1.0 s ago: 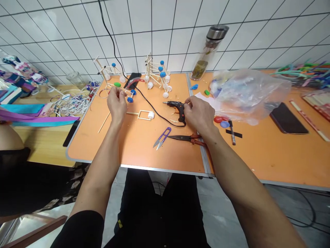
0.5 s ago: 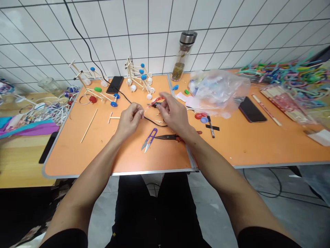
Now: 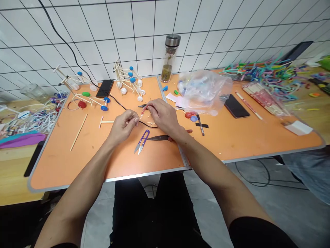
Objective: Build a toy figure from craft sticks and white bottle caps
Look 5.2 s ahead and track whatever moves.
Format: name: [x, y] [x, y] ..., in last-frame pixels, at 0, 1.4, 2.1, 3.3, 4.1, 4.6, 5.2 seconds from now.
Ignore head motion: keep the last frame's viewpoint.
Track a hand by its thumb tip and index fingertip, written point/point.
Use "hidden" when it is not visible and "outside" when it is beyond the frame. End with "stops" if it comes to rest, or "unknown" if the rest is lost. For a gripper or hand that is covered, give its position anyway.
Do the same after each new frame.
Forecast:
clear plastic wrapper with red print: [144, 110] [144, 120] [144, 115] hidden hidden hidden hidden
left hand: [140, 117]/[136, 122] [149, 126]/[147, 109] [144, 117]/[145, 124] [144, 115]/[142, 123] [145, 120]/[144, 116] [150, 119]/[151, 116] [145, 115]/[146, 119]
right hand: [150, 106]/[145, 107] [144, 119]/[139, 122] [145, 113]/[148, 115] [140, 118]/[142, 120] [142, 116]/[139, 121] [144, 114]/[138, 116] [144, 114]/[137, 115]

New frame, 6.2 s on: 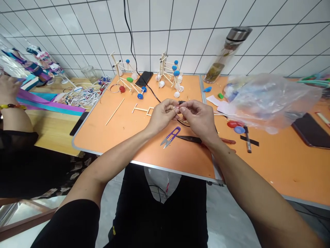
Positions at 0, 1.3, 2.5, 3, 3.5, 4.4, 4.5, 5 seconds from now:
stick frame with white bottle cap wheel: [146, 110] [146, 110] [146, 110] [153, 112] [157, 112] [167, 112] [167, 112] [179, 92]
clear plastic wrapper with red print: [178, 109] [168, 186] hidden hidden hidden hidden hidden hidden
left hand: [187, 109]/[179, 107] [160, 86]/[158, 94] [145, 83]/[142, 89] [144, 110]/[147, 109] unknown
right hand: [180, 108]/[179, 109] [169, 179]/[170, 185] [188, 111]/[184, 114] [185, 111]/[183, 114] [186, 112]/[182, 114] [174, 112]/[171, 114] [175, 112]/[171, 116] [182, 102]/[181, 105]

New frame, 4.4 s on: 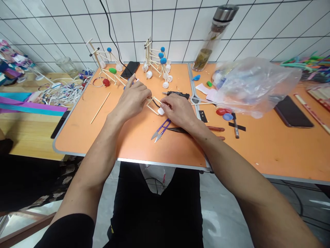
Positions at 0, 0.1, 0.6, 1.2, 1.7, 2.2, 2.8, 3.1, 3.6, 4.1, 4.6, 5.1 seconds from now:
stick frame with white bottle cap wheel: [154, 104] [153, 104] [165, 81] [166, 78] [163, 76] [166, 73] [164, 75] [164, 76] [165, 78] stops
left hand: [148, 99]/[149, 103] [150, 98]/[152, 102] [154, 89]/[152, 86] [161, 98]/[159, 100] [160, 95]/[157, 98] [160, 91]/[157, 96] [167, 91]/[158, 99] [168, 91]/[158, 100] [160, 96]/[157, 100] [158, 96]/[158, 97] stops
right hand: [163, 104]/[159, 106] [163, 104]/[160, 108] [169, 92]/[169, 96] [170, 85]/[171, 94] [165, 91]/[168, 97] [166, 91]/[171, 97] [166, 95]/[169, 98] [167, 96]/[169, 99] stops

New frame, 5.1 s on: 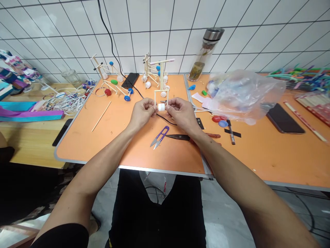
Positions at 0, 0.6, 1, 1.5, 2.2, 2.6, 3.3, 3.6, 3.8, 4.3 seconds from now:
stick frame with white bottle cap wheel: [161, 90] [162, 90] [156, 95] [146, 100] [143, 110] stops
left hand: [156, 108]/[156, 107] [157, 107]/[156, 107] [156, 97]/[152, 103] [149, 99]/[144, 103] [146, 111]/[141, 110] [141, 112]/[139, 113] [132, 115]/[133, 114] [131, 118]/[131, 119] [131, 118]/[130, 119] [129, 115]/[129, 115]
right hand: [163, 107]/[166, 107] [164, 107]/[166, 106] [161, 111]/[163, 110] [162, 113]/[162, 111] [167, 111]/[164, 110] [169, 109]/[166, 109] [172, 109]/[167, 110] [172, 108]/[168, 109] [174, 107]/[170, 108] [184, 100]/[180, 100]

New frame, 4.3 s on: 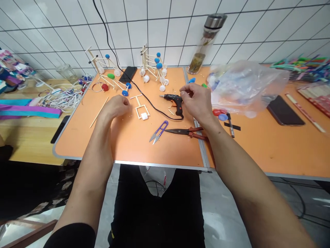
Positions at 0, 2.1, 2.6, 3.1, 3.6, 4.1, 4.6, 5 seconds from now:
right hand: [183, 93]/[179, 94] [202, 92]/[197, 91] [200, 93]/[196, 93] [204, 92]/[195, 91] [204, 91]/[194, 91] [230, 83]/[224, 79] [201, 106]/[196, 106] [204, 107]/[198, 106]

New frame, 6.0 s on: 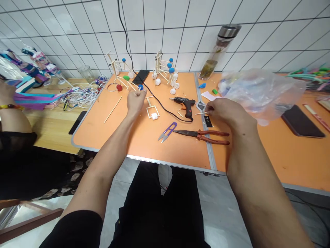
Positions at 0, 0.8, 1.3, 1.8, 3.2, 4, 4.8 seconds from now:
thin wooden stick: [203, 114] [199, 107] [187, 98] [173, 106] [170, 97] stops
left hand: [147, 87]/[136, 97] [142, 81]/[134, 95] [156, 89]/[150, 99] [171, 106]/[170, 107] [156, 93]/[155, 96] stops
right hand: [212, 114]/[207, 115] [202, 108]/[202, 111] [190, 102]/[189, 102] [180, 107]/[177, 109] [187, 99]/[189, 103] [186, 99]/[188, 104] [186, 103]/[184, 100]

